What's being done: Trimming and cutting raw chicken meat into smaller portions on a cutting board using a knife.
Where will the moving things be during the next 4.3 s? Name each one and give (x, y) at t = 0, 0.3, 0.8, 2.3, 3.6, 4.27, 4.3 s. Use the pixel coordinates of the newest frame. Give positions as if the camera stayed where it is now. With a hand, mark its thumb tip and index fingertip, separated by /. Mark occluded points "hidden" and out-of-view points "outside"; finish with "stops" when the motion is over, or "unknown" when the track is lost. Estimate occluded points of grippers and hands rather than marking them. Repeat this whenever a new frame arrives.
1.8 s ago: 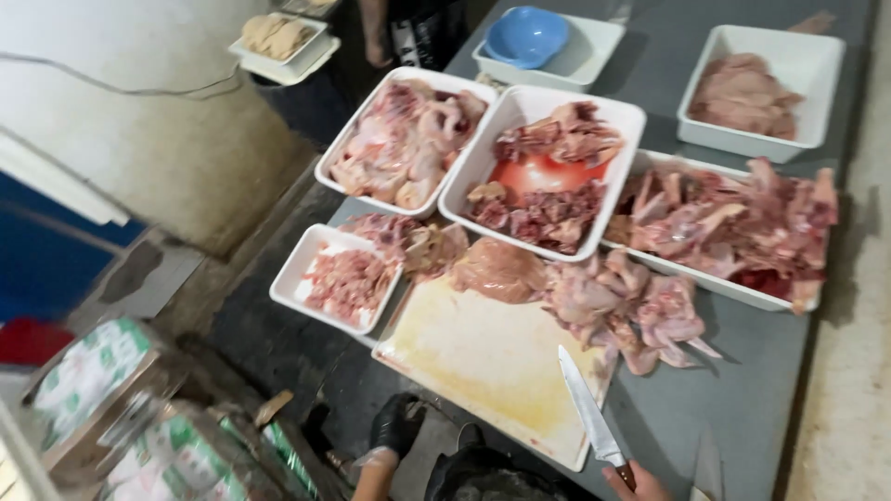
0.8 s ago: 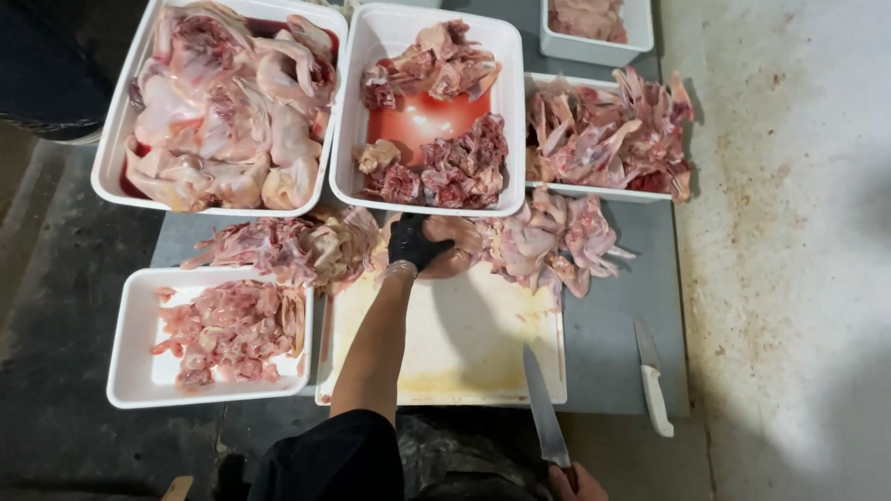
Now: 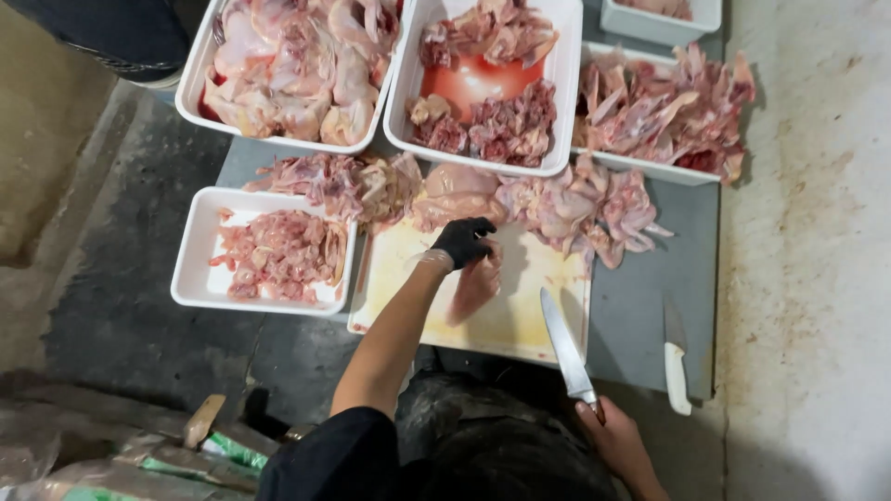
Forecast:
large knife with brown handle: (572, 359) (591, 368) (611, 373) (604, 356) (638, 347) (624, 360) (625, 360)
raw chicken breast: (476, 281) (486, 282) (496, 289) (490, 300) (478, 302) (499, 289) (499, 289)
left hand: (493, 248)/(495, 233) (480, 293)/(481, 260) (490, 294)/(489, 277) (360, 291)/(334, 257) (444, 323)/(480, 300) (483, 305)/(465, 284) (482, 305)/(465, 282)
right hand: (580, 403)/(585, 421) (584, 416)/(595, 435) (587, 414)/(600, 437) (579, 392)/(598, 415) (592, 383)/(599, 409) (569, 392)/(576, 414) (568, 392)/(576, 414)

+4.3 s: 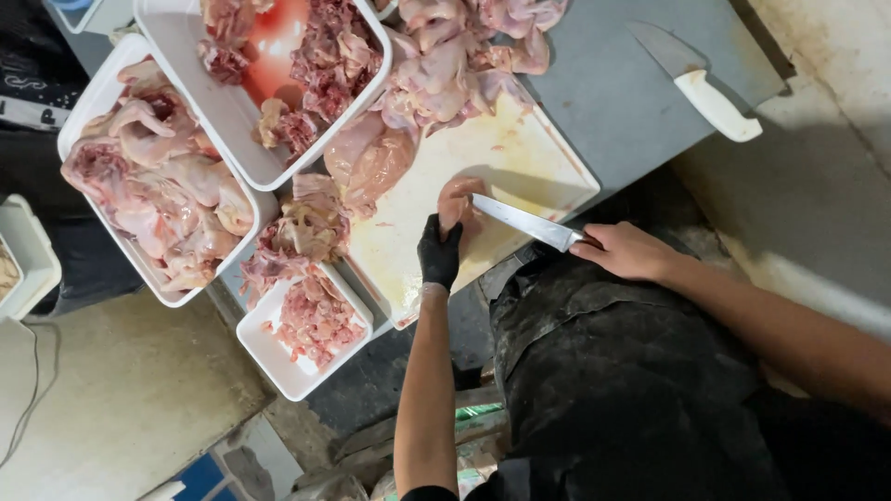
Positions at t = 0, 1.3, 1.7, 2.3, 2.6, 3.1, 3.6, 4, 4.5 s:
large knife with brown handle: (537, 225) (498, 263) (593, 171) (574, 175) (561, 176) (577, 186) (602, 205) (613, 203) (645, 194)
small chicken tenderloin strip: hidden (411, 208) (532, 179) (536, 173) (529, 171) (539, 168) (539, 168) (536, 182) (527, 183)
left hand: (463, 224)/(440, 215) (387, 181)/(388, 176) (542, 199)/(499, 173) (553, 167)/(512, 159) (554, 171)/(512, 163) (554, 172)/(512, 164) (557, 173)/(514, 165) (518, 186)/(495, 157) (541, 198)/(534, 211)
right hand: (574, 247)/(601, 256) (541, 261)/(570, 265) (632, 201)/(664, 208) (616, 199)/(634, 205) (598, 202)/(612, 209) (609, 209)/(634, 219) (645, 219)/(662, 225) (666, 221)/(693, 212) (703, 216)/(735, 207)

